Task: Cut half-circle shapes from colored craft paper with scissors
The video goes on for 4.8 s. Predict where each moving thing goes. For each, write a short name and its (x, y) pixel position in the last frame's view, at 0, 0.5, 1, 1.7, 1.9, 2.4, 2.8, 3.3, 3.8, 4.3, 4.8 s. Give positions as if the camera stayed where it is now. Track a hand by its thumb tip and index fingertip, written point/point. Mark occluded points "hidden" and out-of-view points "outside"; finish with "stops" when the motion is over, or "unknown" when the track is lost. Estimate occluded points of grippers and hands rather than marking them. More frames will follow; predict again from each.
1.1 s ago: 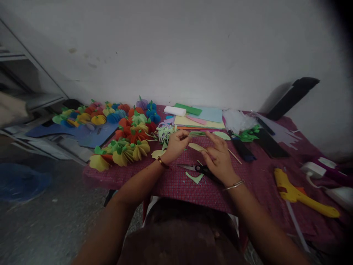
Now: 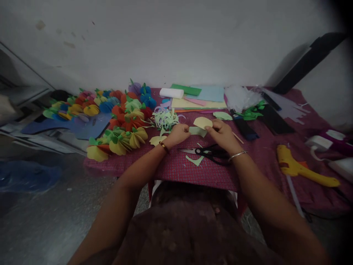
yellow half-circle paper template: (202, 122) (199, 124) (200, 129) (197, 131) stops
right hand: (206, 127)/(209, 132) (201, 129)/(202, 134) (204, 132)/(204, 135) (201, 133)/(201, 135) (201, 133)/(202, 135) (203, 130)/(203, 133) (206, 129)/(205, 129) (202, 130)/(201, 132) (202, 130)/(201, 132) (204, 127)/(202, 125) (201, 134)/(204, 137)

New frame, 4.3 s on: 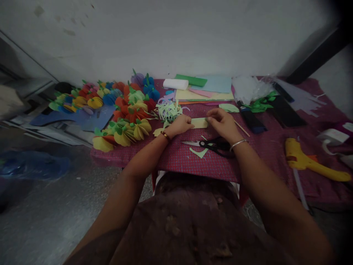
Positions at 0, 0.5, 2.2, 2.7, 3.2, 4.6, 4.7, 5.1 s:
light green paper rectangle: (200, 121) (202, 120) (187, 125) (187, 125) (187, 125) hidden hidden hidden
black smartphone: (287, 113) (287, 113) hidden hidden (223, 83) (219, 101) (223, 105) (227, 109)
left hand: (193, 126)/(187, 129) (193, 126)/(188, 129) (188, 112)/(187, 104) (194, 115)/(194, 116) (223, 87)/(238, 89) (198, 99)/(225, 101) (198, 101)/(229, 104) (212, 101)/(232, 106)
right hand: (209, 119)/(207, 117) (205, 126)/(209, 129) unknown

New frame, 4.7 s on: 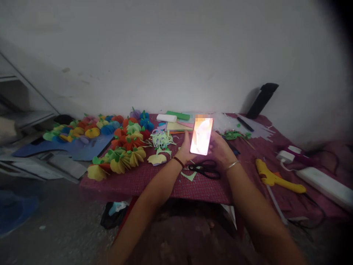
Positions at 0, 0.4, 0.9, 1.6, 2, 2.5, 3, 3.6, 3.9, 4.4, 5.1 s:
left hand: (185, 131)/(208, 134) (195, 132)/(210, 136) (197, 132)/(213, 138) (195, 133)/(208, 135) (195, 133)/(208, 135) (188, 132)/(205, 134) (190, 134)/(205, 136) (191, 133)/(205, 134) (187, 131)/(204, 132) stops
right hand: (210, 133)/(205, 135) (201, 145)/(202, 137) (220, 128)/(203, 134) (202, 139)/(205, 133) (202, 139)/(204, 133) (201, 140)/(203, 132) (197, 141)/(205, 132) (197, 141)/(203, 134) (203, 144)/(202, 134) (203, 147)/(202, 139) (202, 147)/(200, 139)

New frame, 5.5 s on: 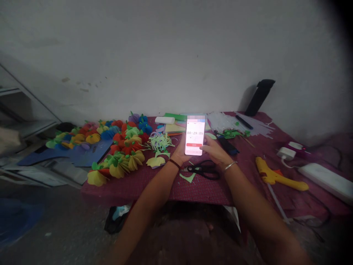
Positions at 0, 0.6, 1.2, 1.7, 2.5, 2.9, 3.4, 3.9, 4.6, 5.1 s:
black smartphone: (195, 136) (195, 136) (194, 136) (188, 132) stops
left hand: (186, 132)/(202, 133) (185, 132)/(201, 133) (184, 132)/(200, 131) (176, 131)/(194, 129) (178, 130)/(193, 128) (179, 130)/(193, 128) stops
right hand: (199, 149)/(197, 139) (199, 149)/(197, 140) (199, 148)/(198, 139) (190, 152)/(193, 134) stops

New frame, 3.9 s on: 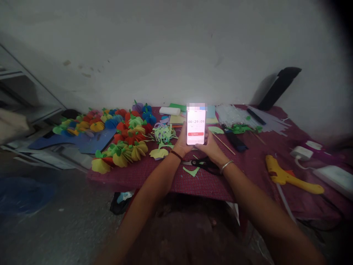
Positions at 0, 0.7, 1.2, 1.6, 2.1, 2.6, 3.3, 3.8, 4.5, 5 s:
left hand: (186, 122)/(201, 121) (186, 122)/(200, 121) (187, 121)/(201, 122) (187, 121)/(201, 121) (186, 122)/(201, 121) (187, 122)/(201, 121) (190, 121)/(205, 121) (189, 122)/(204, 122) (191, 121)/(205, 122) (195, 123)/(208, 124)
right hand: (194, 144)/(202, 126) (195, 145)/(201, 128) (195, 145)/(202, 128) (196, 146)/(200, 129) (196, 146)/(200, 129) (195, 146)/(200, 129) (198, 141)/(204, 125) (197, 142)/(205, 124) (200, 144)/(204, 126) (203, 138)/(203, 130)

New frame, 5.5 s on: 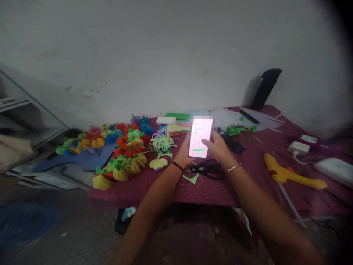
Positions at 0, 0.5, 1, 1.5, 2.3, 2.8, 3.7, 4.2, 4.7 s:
black smartphone: (200, 138) (203, 139) (204, 140) (204, 140) (202, 138) (193, 133) (197, 132) (195, 133) (197, 135)
left hand: (190, 133)/(204, 133) (192, 134)/(207, 135) (194, 135)/(209, 137) (197, 134)/(210, 136) (194, 133)/(208, 134) (184, 131)/(199, 128) stops
right hand: (201, 140)/(202, 132) (204, 136)/(202, 134) (207, 132)/(205, 134) (203, 135)/(203, 133) (205, 138)/(203, 133) (201, 148)/(198, 135) unknown

